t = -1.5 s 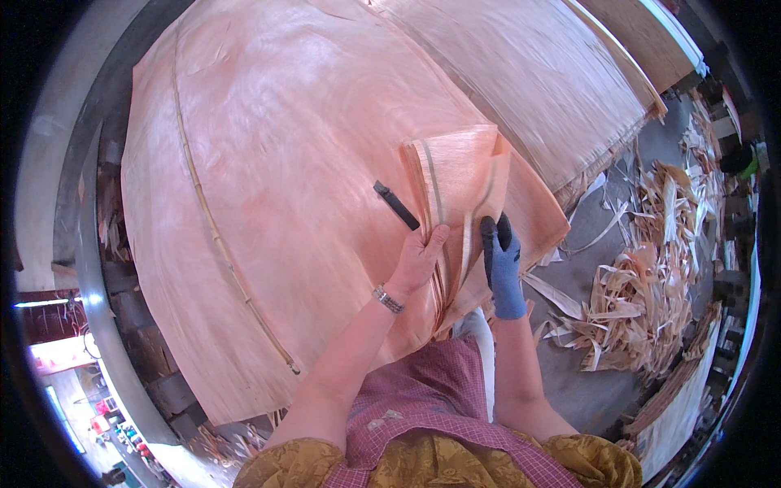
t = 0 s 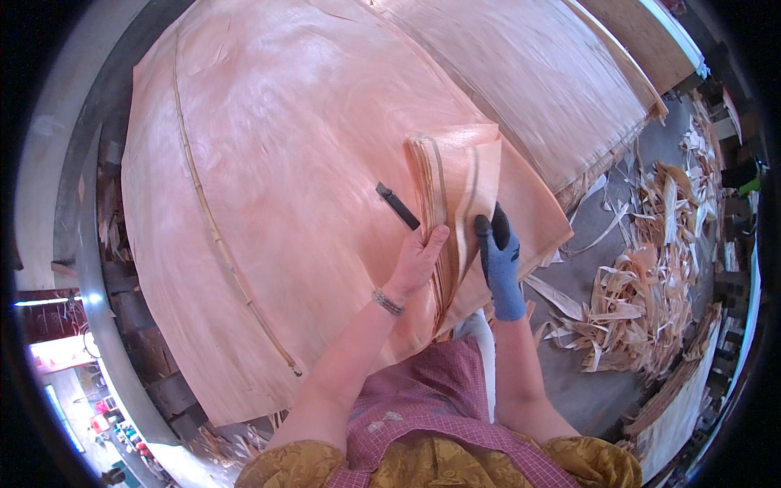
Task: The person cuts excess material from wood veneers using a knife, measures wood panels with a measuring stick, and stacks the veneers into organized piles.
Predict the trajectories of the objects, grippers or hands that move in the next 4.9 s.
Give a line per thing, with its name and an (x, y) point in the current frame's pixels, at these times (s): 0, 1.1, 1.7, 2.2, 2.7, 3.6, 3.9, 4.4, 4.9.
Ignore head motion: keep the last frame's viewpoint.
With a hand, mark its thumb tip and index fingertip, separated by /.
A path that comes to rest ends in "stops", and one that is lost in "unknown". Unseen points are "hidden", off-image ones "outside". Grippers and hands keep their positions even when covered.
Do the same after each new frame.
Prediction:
batch of large pink veneer sheets: (299, 159) (301, 159) (302, 158) (304, 159) (236, 182) (309, 146) (303, 151) stops
left hand: (445, 227)/(447, 240) (444, 226)/(444, 243) (444, 228)/(448, 240) (448, 225)/(450, 239) (457, 222)/(463, 228) (453, 228)/(452, 244) (440, 223)/(446, 231) (448, 224)/(448, 240) (450, 224)/(451, 237)
right hand: (480, 222)/(490, 203) (464, 223)/(484, 204) (463, 233)/(478, 212) (499, 239)/(514, 221) (481, 216)/(489, 197) (488, 245)/(507, 223) (463, 218)/(476, 196) (468, 228)/(488, 205) (500, 227)/(507, 213)

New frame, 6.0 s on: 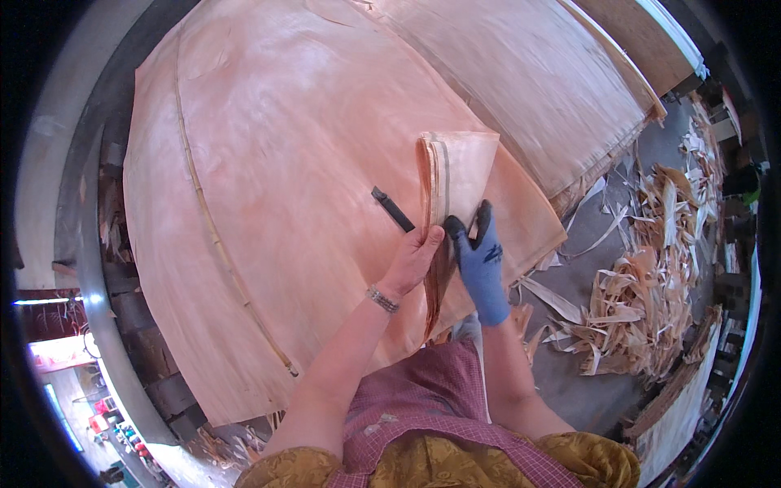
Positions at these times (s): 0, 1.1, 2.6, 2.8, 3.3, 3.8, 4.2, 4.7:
right hand: (462, 223)/(480, 203) (481, 249)/(506, 226) (455, 249)/(476, 227) (460, 220)/(470, 206) (483, 255)/(510, 230) (463, 226)/(466, 213) (496, 247)/(513, 230) (459, 227)/(469, 212)

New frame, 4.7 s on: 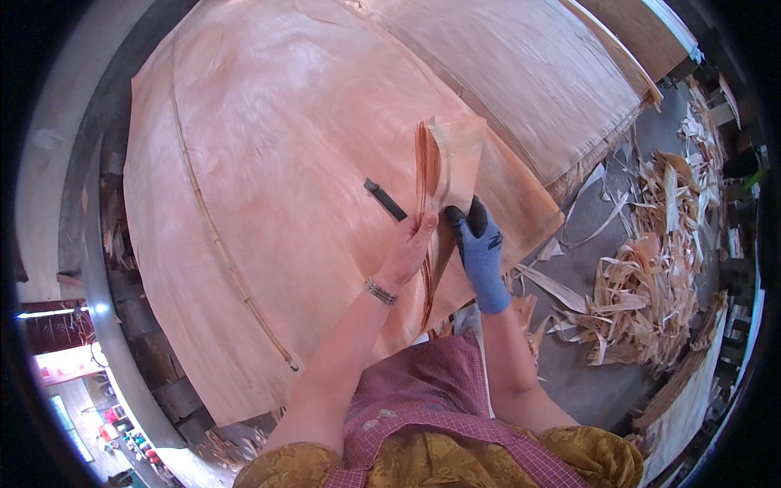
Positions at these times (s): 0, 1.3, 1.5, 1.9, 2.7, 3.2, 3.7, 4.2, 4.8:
batch of large pink veneer sheets: (297, 152) (255, 216) (261, 229) (277, 232) (266, 236) (239, 225) (230, 225) (252, 219) (259, 172)
left hand: (433, 212)/(437, 227) (342, 360)/(361, 342) (324, 361)/(333, 339) (330, 346)/(336, 327) (300, 360)/(304, 339) (287, 353)/(293, 340) (277, 345)/(286, 333) (284, 346)/(293, 349) (259, 367)/(267, 356)
right hand: (453, 214)/(463, 199) (444, 271)/(432, 260) (452, 265)/(441, 258) (443, 271)/(451, 255) (446, 243)/(439, 238) (446, 235)/(438, 231) (437, 226)/(430, 223) (441, 232)/(440, 228) (469, 225)/(458, 235)

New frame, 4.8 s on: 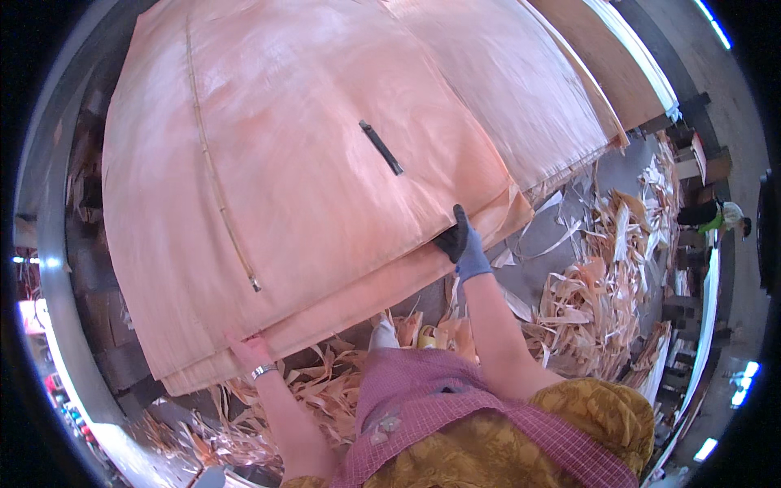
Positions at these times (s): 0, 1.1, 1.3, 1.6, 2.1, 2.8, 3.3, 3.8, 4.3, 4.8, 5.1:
batch of large pink veneer sheets: (275, 122) (271, 133) (275, 139) (246, 151) (234, 151) (218, 118) (249, 119) (253, 109) (248, 109) (264, 132) (264, 132)
black utility knife: (381, 148) (381, 148) (381, 148) (381, 148) (381, 148) (381, 148) (381, 148) (381, 148) (379, 142) (393, 153) (346, 172)
left hand: (223, 328)/(231, 318) (215, 342)/(220, 333) (205, 349)/(212, 340) (203, 355)/(208, 346) (179, 357)/(184, 356) (168, 206)/(149, 190) (200, 186)/(182, 166) (182, 205)/(160, 192) (202, 246)/(178, 233) (230, 271)/(211, 271) (253, 266)/(248, 272)
right hand: (455, 206)/(442, 215) (458, 191)/(473, 166) (369, 219)/(381, 181) (345, 224)/(355, 188) (339, 215)/(349, 184) (251, 163)/(255, 132) (247, 155)/(251, 125) (289, 105)/(301, 78) (368, 158)/(376, 143) (395, 164)/(401, 155) (351, 186)/(358, 176)

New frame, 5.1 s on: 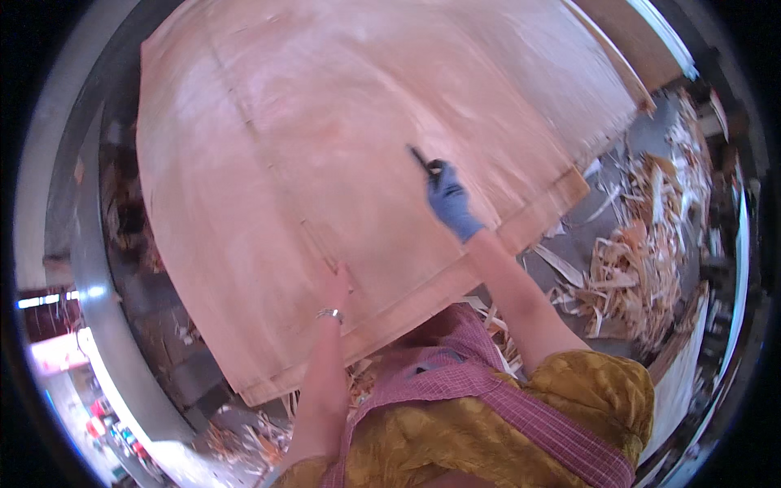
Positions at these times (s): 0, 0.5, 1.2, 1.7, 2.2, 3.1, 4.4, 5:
black utility knife: (423, 163) (435, 183) (309, 316) (234, 413) (171, 427) (147, 437) (161, 415) (158, 416)
long bamboo measuring stick: (262, 152) (241, 149) (259, 295) (178, 344) (145, 372) (119, 388) (123, 407) (119, 397)
veneer sheet with a hole: hidden hidden hidden (113, 367) (113, 367) (113, 367) (125, 384) (123, 382)
left hand: (342, 263)/(336, 269) (322, 298)/(326, 305) (321, 405)/(325, 404) (275, 477)/(276, 469) unknown
right hand: (432, 176)/(437, 166) (434, 197)/(447, 195) (304, 324)/(310, 327) (225, 412)/(232, 409) (169, 425)/(173, 426) (146, 437)/(148, 436) (161, 416)/(162, 415) (157, 418)/(158, 415)

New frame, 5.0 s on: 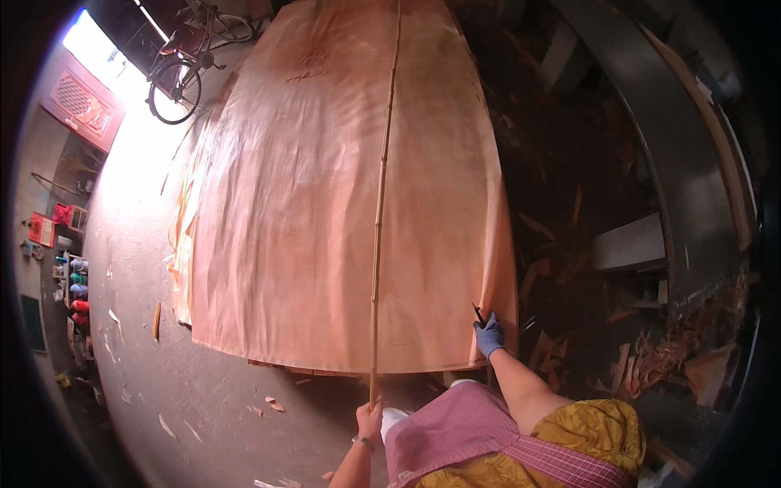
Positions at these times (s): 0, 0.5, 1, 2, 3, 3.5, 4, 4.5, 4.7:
black utility knife: (480, 317) (336, 294) (312, 326) (572, 363) (744, 281) (742, 260) (732, 259) (726, 255) (720, 265)
long bamboo measuring stick: (382, 183) (363, 171) hidden hidden hidden hidden hidden hidden hidden
veneer sheet with a hole: (348, 177) (304, 175) (289, 176) (363, 176) (669, 135) (683, 154) (677, 162) (680, 152) (677, 155)
left hand: (381, 400)/(381, 413) (358, 380)/(341, 373) (355, 367)/(355, 373) (311, 390)/(314, 391) (718, 276)/(709, 266) (711, 269)/(707, 272) (697, 284)/(695, 288) (690, 278)/(688, 284) (691, 277)/(689, 283)
right hand: (480, 322)/(491, 313) (329, 301)/(338, 279) (296, 330)/(302, 315) (544, 382)/(552, 361) (741, 282)/(738, 277) (739, 262)/(739, 258) (730, 261)/(727, 257) (725, 257)/(720, 256) (721, 262)/(718, 262)

